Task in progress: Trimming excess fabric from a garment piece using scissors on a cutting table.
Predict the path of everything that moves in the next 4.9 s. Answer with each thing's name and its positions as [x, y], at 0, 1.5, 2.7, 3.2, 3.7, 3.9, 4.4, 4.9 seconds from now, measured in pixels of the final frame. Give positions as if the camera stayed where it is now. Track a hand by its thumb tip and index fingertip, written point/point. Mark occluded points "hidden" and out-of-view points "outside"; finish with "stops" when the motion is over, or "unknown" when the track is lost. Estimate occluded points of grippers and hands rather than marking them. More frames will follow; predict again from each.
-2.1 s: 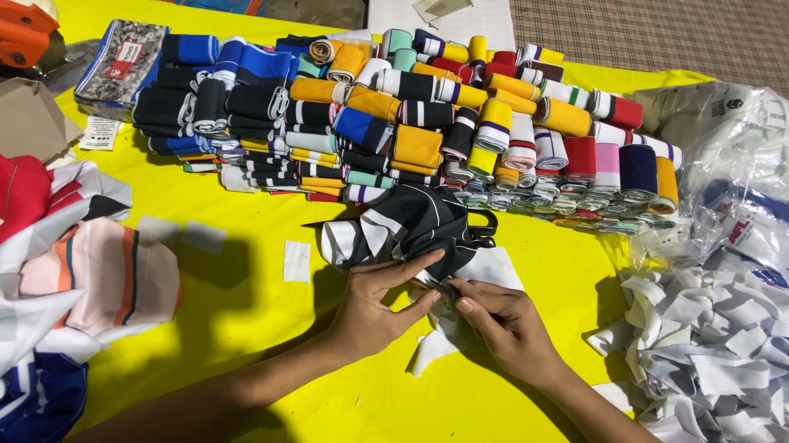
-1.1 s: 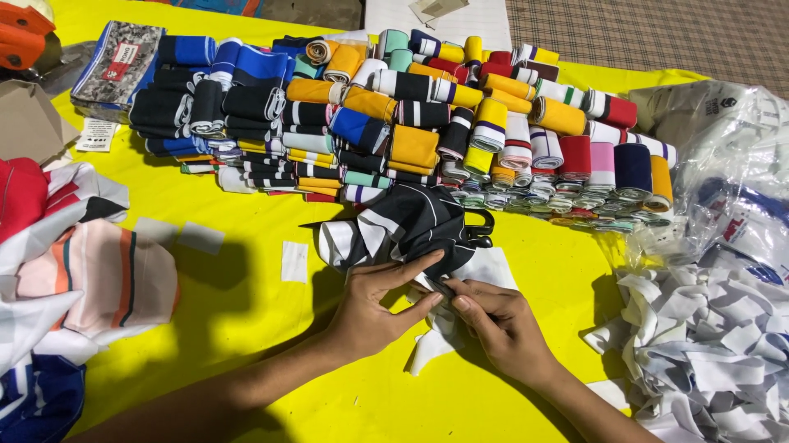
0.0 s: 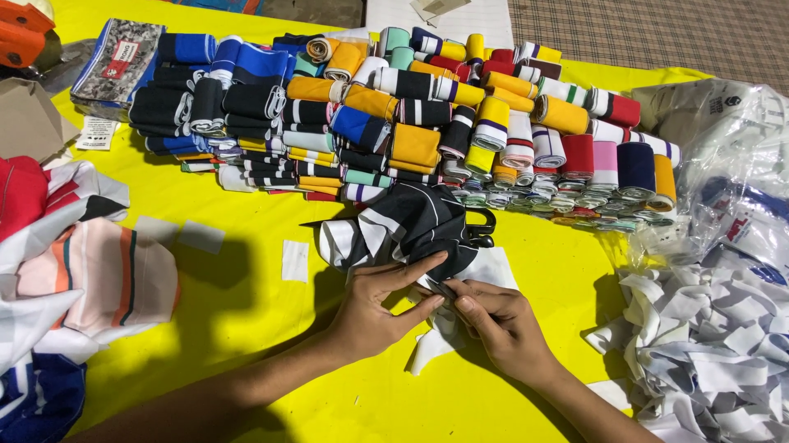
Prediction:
thread snips with black blades: [452, 294] [454, 293] [474, 294] [485, 290] [464, 293] [455, 295] stops
left hand: [440, 301]/[445, 253] [426, 280]/[437, 246] [427, 281]/[454, 253] [431, 279]/[430, 250] [432, 286]/[435, 255] [426, 280]/[429, 237] [425, 276]/[423, 229] [431, 286]/[429, 236]
right hand: [458, 299]/[439, 308] [458, 299]/[449, 315] [451, 294]/[457, 291] [465, 287]/[471, 296] [466, 302]/[455, 296] [457, 307]/[440, 294] [456, 301]/[434, 283] [453, 300]/[449, 330]

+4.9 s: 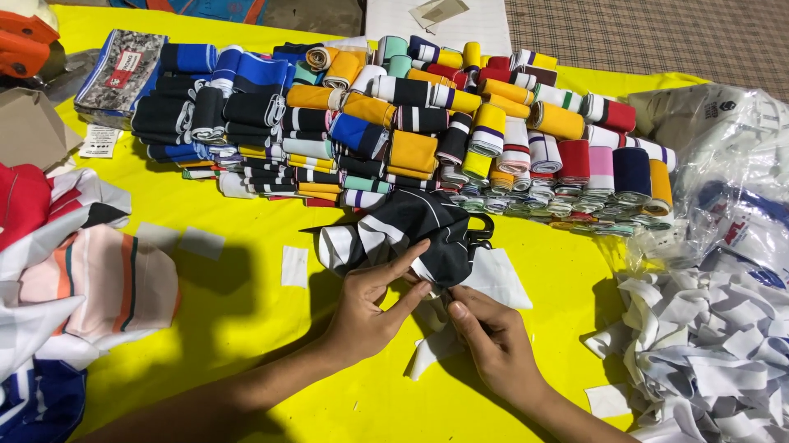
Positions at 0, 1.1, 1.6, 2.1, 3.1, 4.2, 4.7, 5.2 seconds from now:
left hand: [428, 291]/[426, 242] [429, 296]/[427, 244] [430, 298]/[426, 246] [432, 303]/[426, 248] [437, 308]/[433, 252] [439, 313]/[436, 253] [443, 318]/[440, 258] [425, 288]/[435, 260]
right hand: [450, 305]/[447, 334] [448, 308]/[438, 331] [447, 308]/[439, 333] [446, 310]/[434, 325] [446, 310]/[426, 311] [453, 308]/[437, 317] [454, 307]/[438, 320] [450, 305]/[452, 331]

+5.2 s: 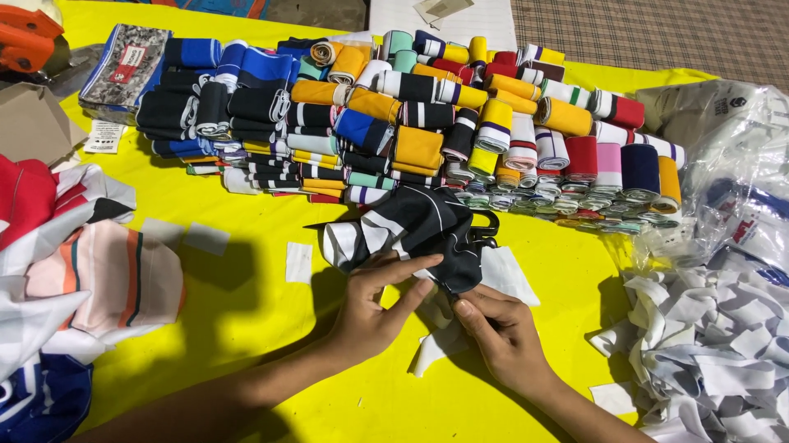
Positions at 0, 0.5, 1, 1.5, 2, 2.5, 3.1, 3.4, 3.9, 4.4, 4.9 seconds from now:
left hand: [430, 285]/[441, 256] [426, 278]/[425, 231] [428, 277]/[413, 226] [428, 281]/[429, 259] [433, 288]/[430, 239] [442, 303]/[439, 245] [443, 303]/[439, 246] [442, 306]/[440, 249] [443, 306]/[441, 249] [443, 308]/[442, 250] [442, 307]/[433, 245]
right hand: [456, 302]/[458, 328] [454, 304]/[442, 308] [456, 312]/[440, 308] [474, 299]/[444, 285] [458, 303]/[431, 290] [458, 305]/[439, 298] [453, 305]/[434, 296] stops

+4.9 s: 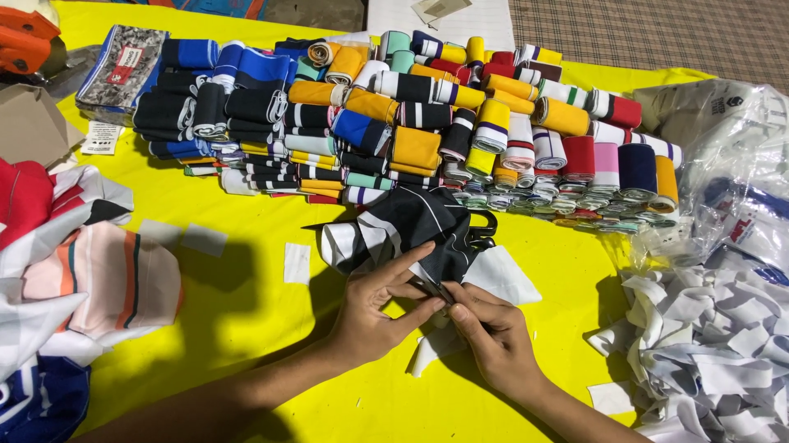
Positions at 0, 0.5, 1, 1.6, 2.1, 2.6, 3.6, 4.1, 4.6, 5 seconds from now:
left hand: [441, 307]/[432, 245] [443, 311]/[436, 247] [445, 315]/[441, 251] [448, 319]/[445, 255] [448, 319]/[445, 254] [449, 320]/[445, 252] [436, 319]/[433, 245] [436, 321]/[431, 243] stops

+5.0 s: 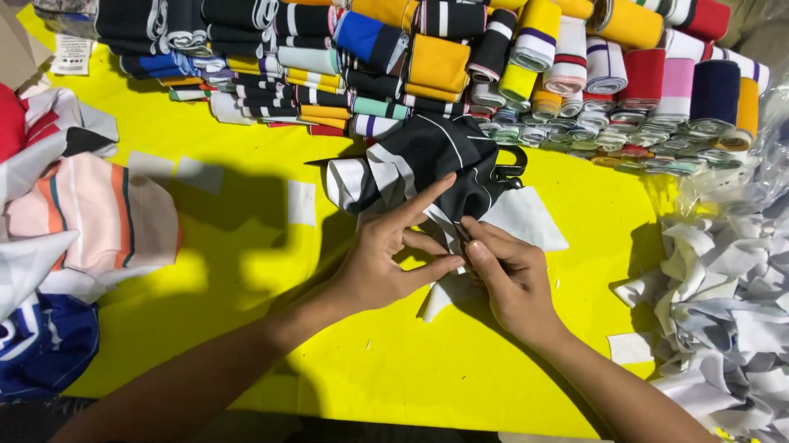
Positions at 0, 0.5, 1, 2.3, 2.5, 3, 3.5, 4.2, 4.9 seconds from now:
left hand: [455, 267]/[451, 179] [454, 270]/[450, 179] [448, 274]/[453, 187] [431, 230]/[424, 185] [436, 230]/[429, 197] [430, 223]/[426, 200] [437, 234]/[427, 174] [436, 235]/[420, 170] [443, 245]/[425, 169]
right hand: [476, 245]/[451, 226] [475, 248]/[455, 223] [474, 251]/[456, 225] [471, 248]/[446, 240] [469, 245]/[445, 246] [465, 249]/[444, 232] [468, 247]/[447, 232] [464, 245]/[441, 236] [461, 243]/[438, 249]

